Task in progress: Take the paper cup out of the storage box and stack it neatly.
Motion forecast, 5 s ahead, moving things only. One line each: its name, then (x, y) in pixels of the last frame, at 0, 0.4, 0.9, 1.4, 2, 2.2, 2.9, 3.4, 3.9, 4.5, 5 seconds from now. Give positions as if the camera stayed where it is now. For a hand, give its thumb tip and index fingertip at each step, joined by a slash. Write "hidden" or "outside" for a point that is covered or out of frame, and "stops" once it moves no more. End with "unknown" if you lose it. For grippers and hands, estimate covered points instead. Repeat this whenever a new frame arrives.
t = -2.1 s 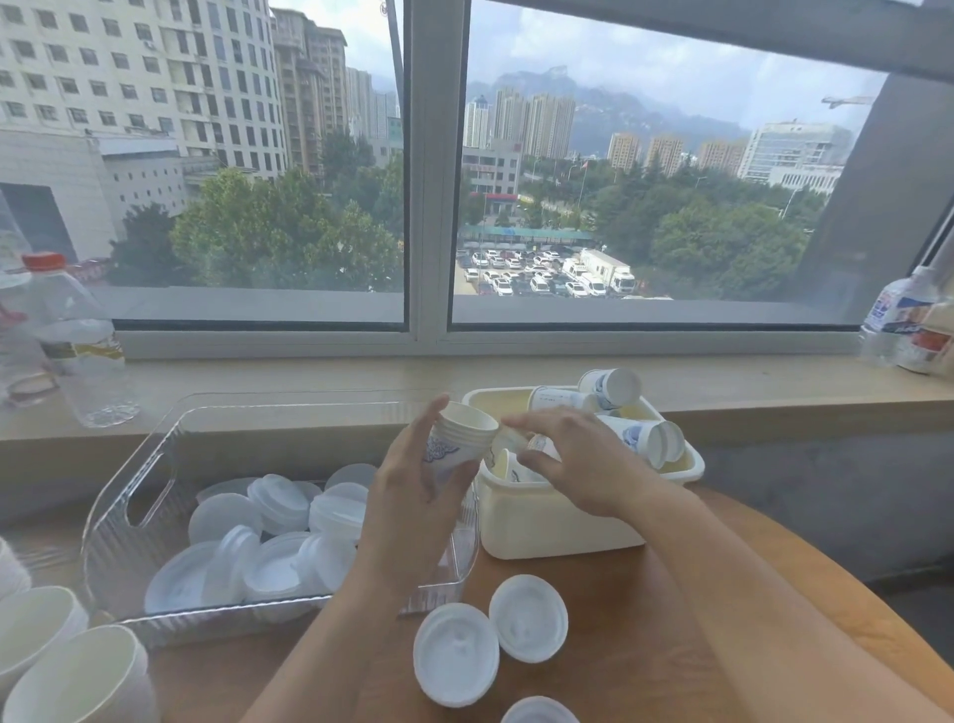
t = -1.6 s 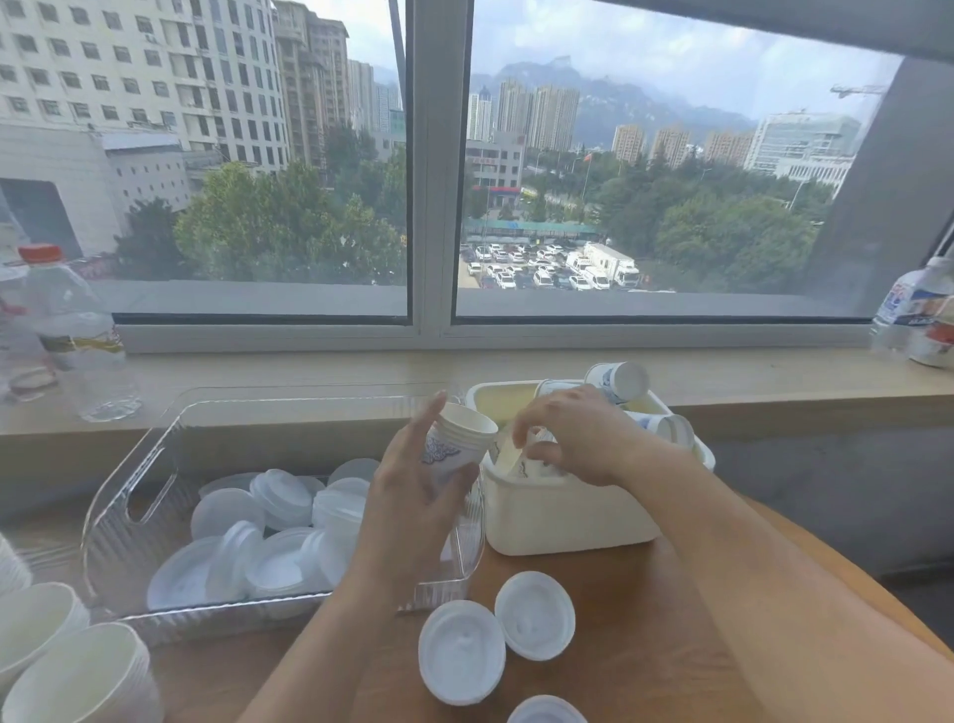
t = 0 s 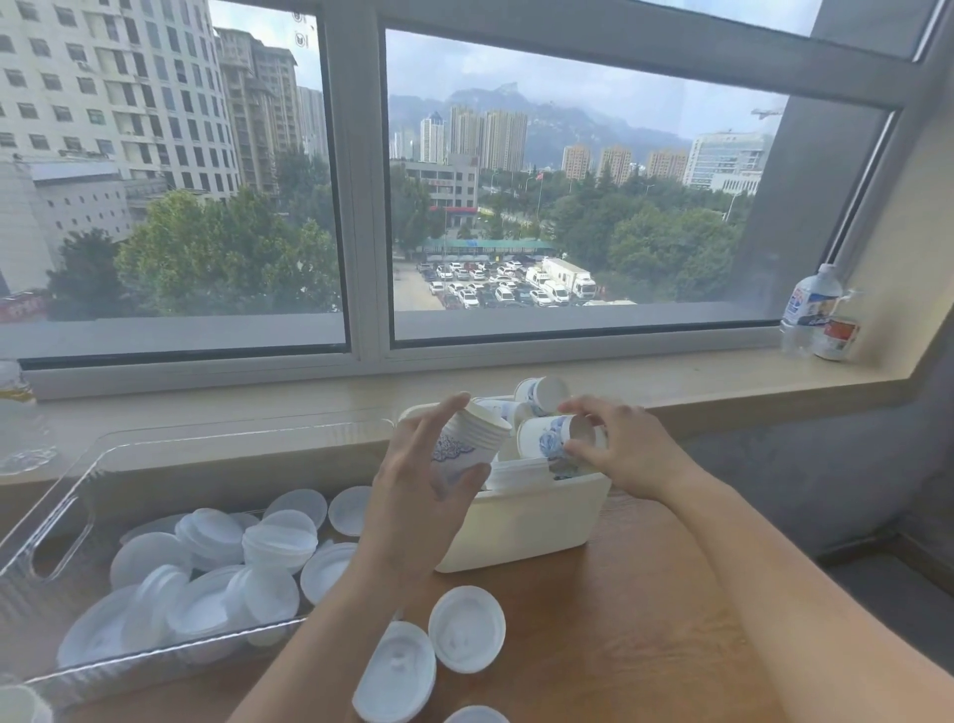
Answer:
stack of paper cups: (470, 440) (456, 463) (372, 600) (288, 663) outside outside outside outside outside stops
blue-patterned paper cup: (553, 437) (530, 384) (333, 618) outside hidden hidden hidden hidden hidden hidden hidden
cream plastic storage box: (519, 504) (519, 504) (519, 504) (519, 504) (519, 504) (519, 504) (519, 504) (519, 504) (519, 504) (514, 493) (544, 535)
left hand: (481, 466)/(466, 399) (483, 506)/(430, 417) outside/(285, 627) outside outside outside outside outside (257, 691)/(207, 595) (452, 522)/(456, 489) (479, 560)/(487, 550)
right hand: (567, 445)/(558, 411) (573, 401)/(575, 371) (377, 664)/(400, 536) outside/(244, 641) outside outside outside outside/(1, 715) (369, 623)/(368, 556) (567, 491)/(552, 451) (603, 536)/(589, 494)

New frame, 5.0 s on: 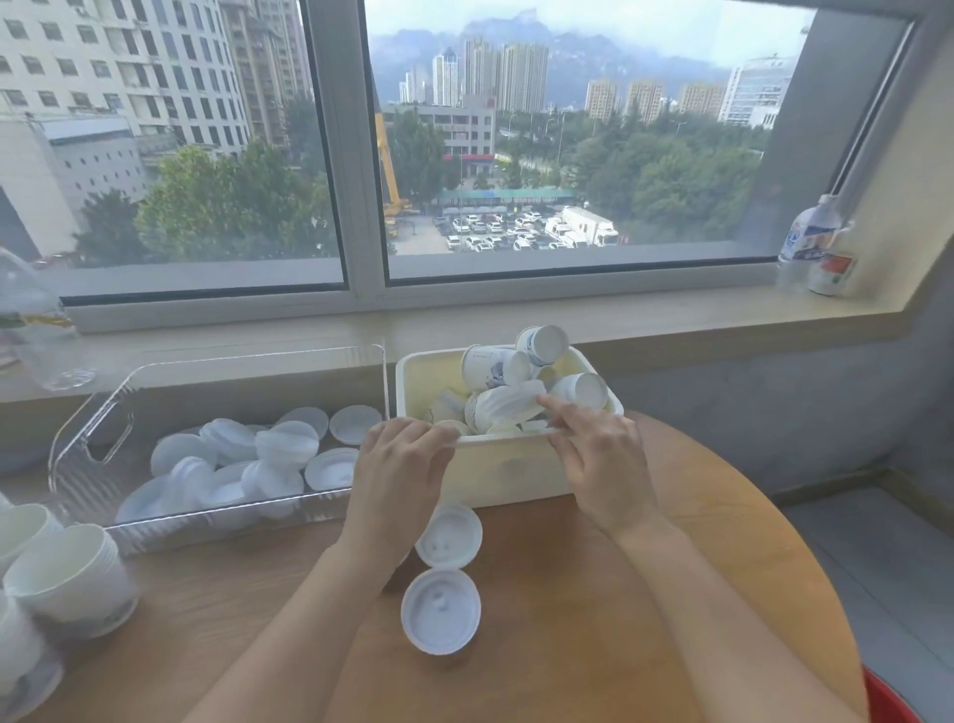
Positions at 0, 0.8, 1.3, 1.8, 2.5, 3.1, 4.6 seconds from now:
cream plastic storage box: (504, 432) (509, 516) (488, 557) (480, 564) (480, 563) (473, 585) (461, 646)
white plastic cup lid: (449, 535) (449, 535) (449, 535) (442, 695) (308, 694) (220, 652) (220, 652)
white plastic cup lid: (441, 610) (441, 610) (441, 610) outside outside outside outside
blue-patterned paper cup: (541, 346) (541, 346) (541, 346) (541, 346) (541, 346) (541, 346) (510, 450)
left hand: (444, 447)/(452, 441) (423, 564)/(432, 547) (394, 623)/(407, 603) outside outside (326, 647)/(324, 591) (444, 502)/(435, 439)
right hand: (554, 432)/(542, 396) (569, 536)/(551, 491) (558, 580)/(536, 533) (541, 629)/(533, 562) (539, 620)/(530, 555) (546, 629)/(535, 562) (494, 532)/(509, 466)

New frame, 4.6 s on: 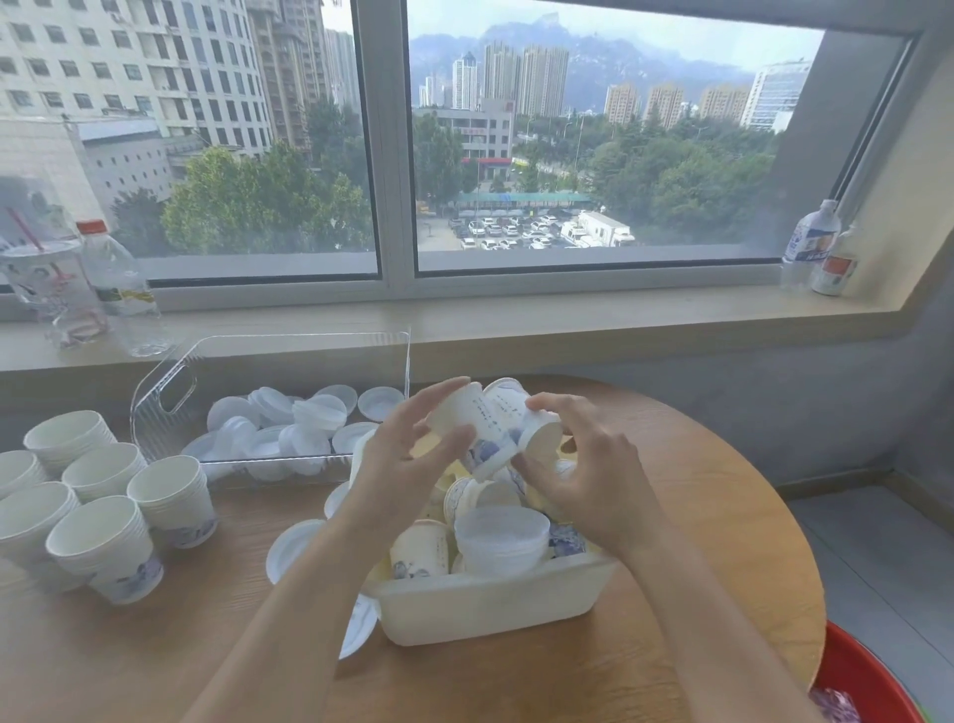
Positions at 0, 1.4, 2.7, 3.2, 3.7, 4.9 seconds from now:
stack of paper cups: (471, 428) (415, 437) (405, 467) (426, 470) (442, 462) (390, 469)
blue-patterned paper cup: hidden (501, 462) (492, 442) (480, 431) hidden hidden
blue-patterned paper cup: hidden hidden hidden (540, 484) (557, 480) (403, 403)
left hand: (478, 427)/(471, 382) (438, 462)/(410, 385) (432, 496)/(405, 408) (452, 501)/(430, 397) (461, 492)/(454, 409) (423, 488)/(372, 390)
right hand: (514, 458)/(527, 408) (499, 445)/(478, 403) (531, 414)/(522, 420) (500, 403)/(496, 406) (562, 496)/(546, 442) (460, 424)/(452, 368)

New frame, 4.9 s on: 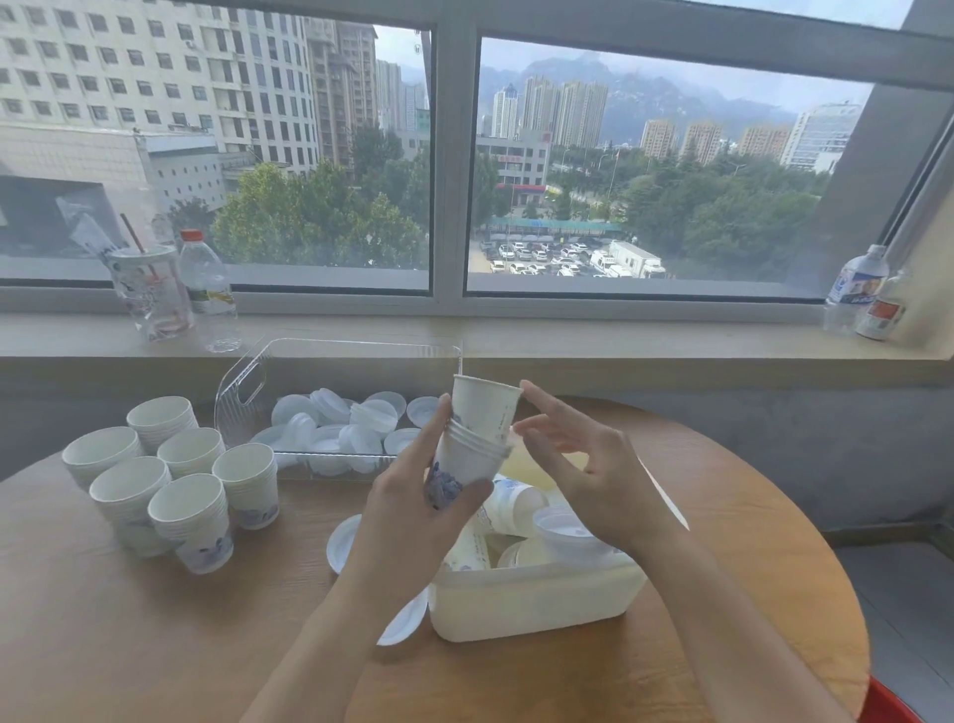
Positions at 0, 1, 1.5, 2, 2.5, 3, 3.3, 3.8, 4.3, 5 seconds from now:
stack of paper cups: (465, 467) (415, 459) (445, 465) (439, 470) (425, 465) (433, 461) (386, 472) (276, 511) (285, 502) (284, 501)
blue-patterned paper cup: (511, 505) (514, 445) (488, 382) (449, 397) (438, 409) hidden hidden hidden hidden hidden
left hand: (493, 486)/(453, 394) (441, 488)/(406, 404) (471, 495)/(437, 397) (464, 498)/(413, 394) (446, 488)/(405, 393) (452, 494)/(419, 410) (408, 506)/(353, 427) (237, 554)/(197, 495) (216, 552)/(198, 506) (333, 504)/(319, 449)
right hand: (530, 431)/(523, 380) (523, 454)/(516, 399) (510, 394)/(512, 332) (484, 416)/(479, 353) (502, 424)/(479, 393) (533, 443)/(517, 414) (411, 497)/(419, 408) (237, 540)/(282, 457) (250, 521)/(288, 461) (346, 501)/(346, 442)

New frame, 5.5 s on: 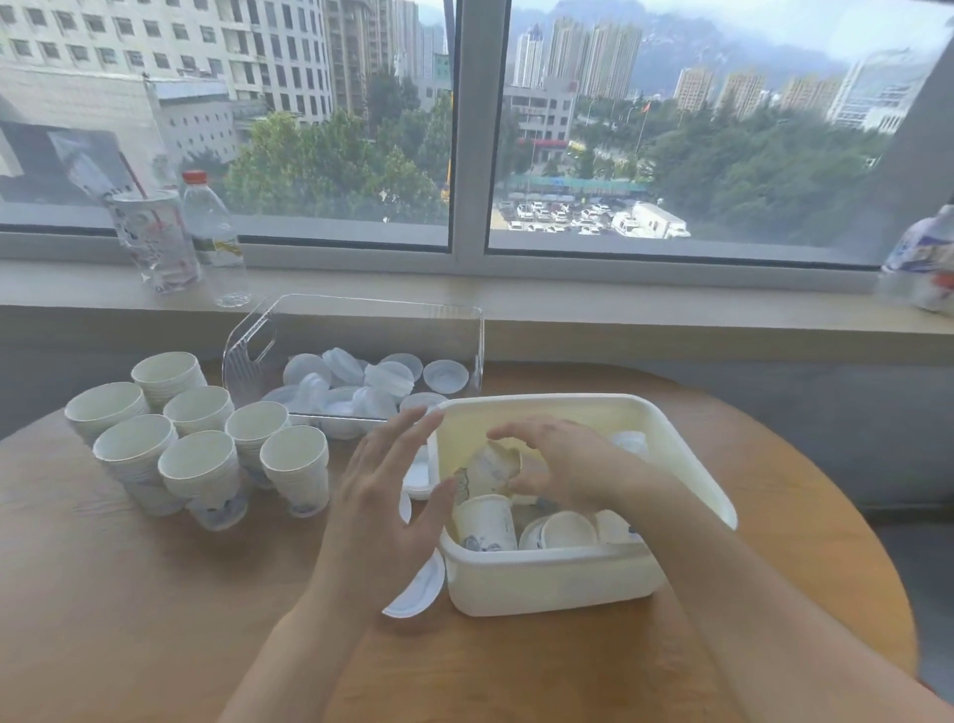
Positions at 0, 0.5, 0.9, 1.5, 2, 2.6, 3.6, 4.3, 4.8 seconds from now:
blue-patterned paper cup: (486, 471) (487, 484) (505, 415) (474, 403) (415, 423) (390, 442) (448, 377) (470, 413) (434, 399)
blue-patterned paper cup: (484, 525) (484, 525) (484, 525) (484, 525) (484, 525) (484, 525) (484, 525) (484, 525) (486, 490)
left hand: (451, 480)/(440, 415) (447, 484)/(443, 425) (452, 478)/(437, 414) (493, 429)/(453, 364) (442, 454)/(400, 390) (410, 473)/(384, 410) (456, 407)/(465, 337) (472, 450)/(496, 376) (443, 439)/(459, 353)
right hand: (503, 479)/(487, 427) (507, 494)/(498, 457) (534, 440)/(526, 407) (544, 463)/(527, 431) (473, 494)/(468, 431) (451, 499)/(453, 441) (480, 402)/(492, 338) (522, 497)/(511, 457) (511, 474)/(504, 464)

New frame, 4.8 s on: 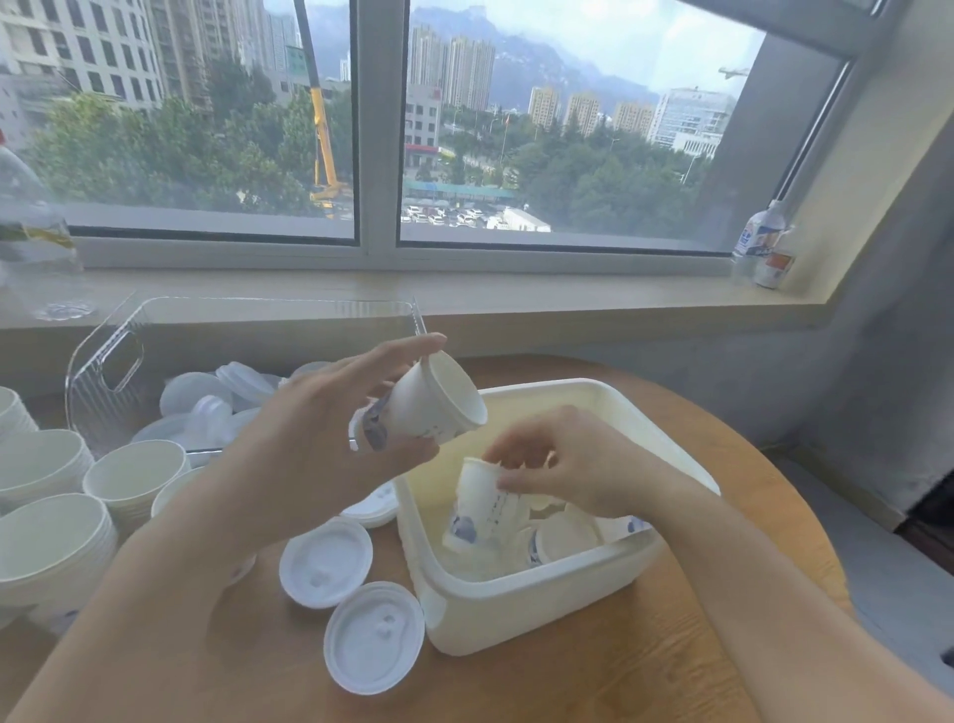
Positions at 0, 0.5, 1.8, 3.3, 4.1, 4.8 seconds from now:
blue-patterned paper cup: (423, 402) (451, 423) (475, 432) (462, 432) (475, 426) (470, 421)
blue-patterned paper cup: (477, 504) (522, 350) hidden hidden hidden hidden
blue-patterned paper cup: (558, 538) (558, 538) (551, 537) (538, 406) (520, 390) hidden
left hand: (432, 451)/(443, 342) (475, 476)/(474, 345) (480, 474)/(498, 395) (472, 470)/(492, 365) (492, 468)/(497, 351) (482, 456)/(485, 365)
right hand: (499, 480)/(489, 470) (573, 374)/(575, 361) (565, 502)/(557, 502) (566, 386)/(564, 367) (562, 418)/(534, 397) (595, 454)/(539, 455)

